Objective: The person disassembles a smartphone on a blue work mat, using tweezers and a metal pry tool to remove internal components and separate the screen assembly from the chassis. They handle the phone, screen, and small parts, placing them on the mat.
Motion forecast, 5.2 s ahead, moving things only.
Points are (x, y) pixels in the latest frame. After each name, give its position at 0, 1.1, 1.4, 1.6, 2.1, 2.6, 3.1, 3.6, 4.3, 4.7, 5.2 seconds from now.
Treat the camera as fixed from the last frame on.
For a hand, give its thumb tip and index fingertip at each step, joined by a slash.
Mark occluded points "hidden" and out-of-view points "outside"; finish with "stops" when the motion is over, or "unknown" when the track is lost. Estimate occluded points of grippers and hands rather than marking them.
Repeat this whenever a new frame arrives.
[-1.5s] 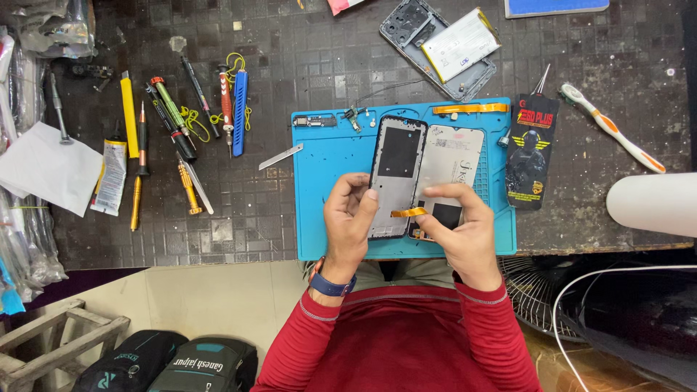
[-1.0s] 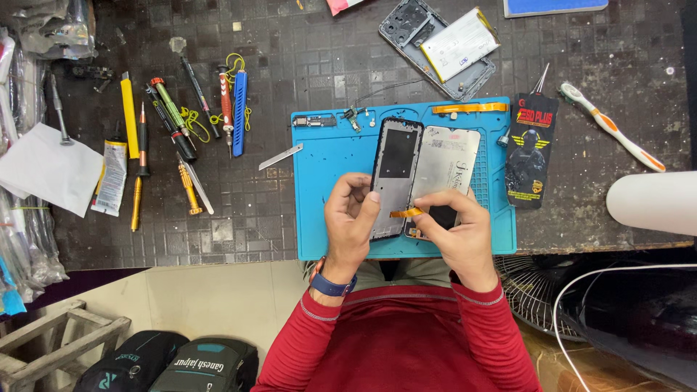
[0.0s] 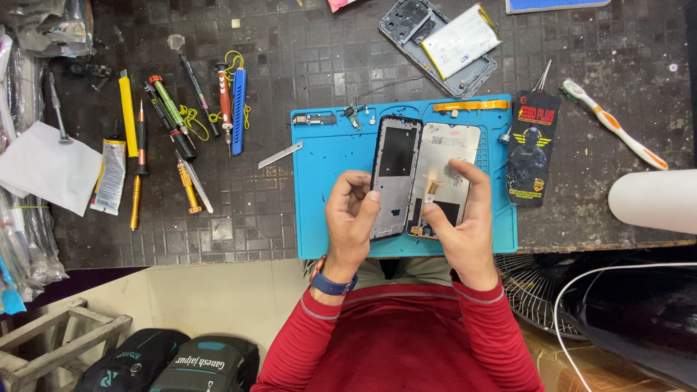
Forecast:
grey phone chassis frame with black patch: (394, 177) (397, 176) (398, 176) (397, 176) (400, 173) (401, 171) (402, 170) (394, 166) (387, 167) (389, 173) (414, 191)
phone screen assembly with orange flex cable: (444, 181) (453, 180) (454, 180) (454, 180) (456, 179) (458, 178) (460, 179) (463, 178) (469, 179) stops
left hand: (376, 194)/(370, 181) (371, 189)/(372, 177) (371, 189)/(370, 178) (370, 190)/(371, 180) (371, 186)/(373, 176) (371, 185)/(372, 172) (373, 185)/(373, 170) (367, 181)/(369, 164) (363, 182)/(361, 163) (360, 182)/(366, 167) (377, 189)/(386, 172)
right hand: (426, 205)/(452, 164) (441, 196)/(466, 154) (440, 195)/(466, 154) (442, 196)/(467, 155) (444, 194)/(470, 154) (442, 195)/(478, 149) (444, 193)/(482, 147) (450, 191)/(487, 144) (457, 193)/(490, 147) stops

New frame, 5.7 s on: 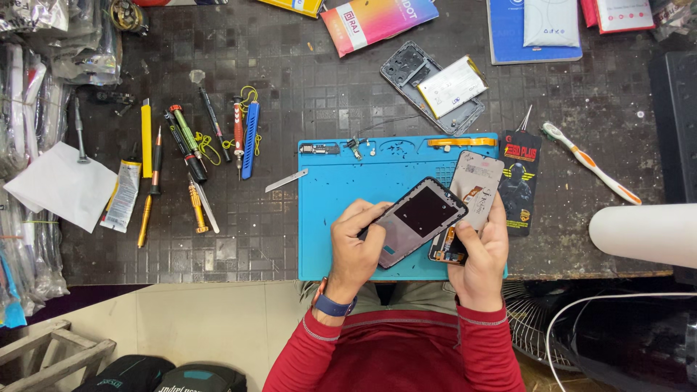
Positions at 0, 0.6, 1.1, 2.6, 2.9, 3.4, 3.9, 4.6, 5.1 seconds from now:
grey phone chassis frame with black patch: (414, 222) (413, 218) (410, 217) (419, 222) (399, 222) (402, 233) stops
phone screen assembly with orange flex cable: (470, 207) (466, 210) (466, 211) (476, 218) (485, 221) (480, 214) stops
right hand: (459, 220)/(481, 179) (457, 222)/(479, 183) (457, 223)/(479, 183) (467, 228)/(496, 191) (471, 229)/(514, 199) (465, 225)/(506, 194) (465, 224)/(504, 193) stops

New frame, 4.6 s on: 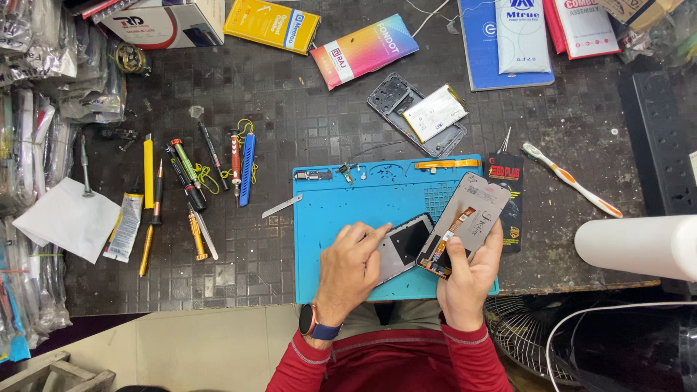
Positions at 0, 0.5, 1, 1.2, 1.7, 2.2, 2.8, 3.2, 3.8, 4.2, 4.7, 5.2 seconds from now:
grey phone chassis frame with black patch: (394, 249) (400, 249) (400, 247) (398, 245) (397, 243) (398, 236) (405, 241) stops
phone screen assembly with orange flex cable: (464, 226) (467, 227) (468, 223) (466, 223) (463, 222) (464, 221) (459, 220) (447, 221) (434, 222) (403, 207) (260, 106) (241, 82)
left hand: (369, 249)/(388, 224) (368, 246)/(382, 221) (369, 242)/(383, 226) (369, 243)/(383, 225) (369, 245)/(382, 227) (369, 240)/(384, 222) (381, 240)/(383, 222) (385, 245)/(384, 227) (400, 260)/(391, 246) (377, 243)/(376, 237) (267, 127)/(270, 132) (247, 92)/(256, 100)
right hand: (452, 237)/(486, 205) (452, 237)/(485, 206) (453, 235)/(483, 206) (452, 234)/(483, 205) (451, 235)/(485, 204) (453, 234)/(487, 203) (449, 239)/(479, 203) (443, 254)/(466, 210) (421, 255)/(453, 213) (438, 260)/(438, 220) (432, 258)/(434, 226) (431, 255)/(431, 230)

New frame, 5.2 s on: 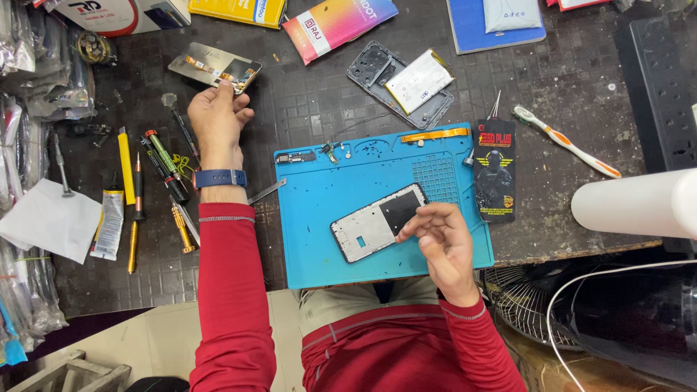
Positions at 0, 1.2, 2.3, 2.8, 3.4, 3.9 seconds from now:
phone screen assembly with orange flex cable: (215, 69) (194, 59) stops
black screen protector card with soldier print: (494, 170) (494, 170) (492, 178) (521, 156) (567, 75) (567, 75)
left hand: (224, 78)/(235, 86) (398, 230)/(394, 219) (396, 234)/(392, 223) (395, 232)/(391, 221) (403, 242)/(393, 220) (405, 245)/(393, 217)
right hand: (423, 237)/(422, 212) (444, 234)/(468, 227) (487, 225)/(497, 217) (531, 209)/(548, 204) (483, 196)/(496, 166) (446, 196)/(451, 164)

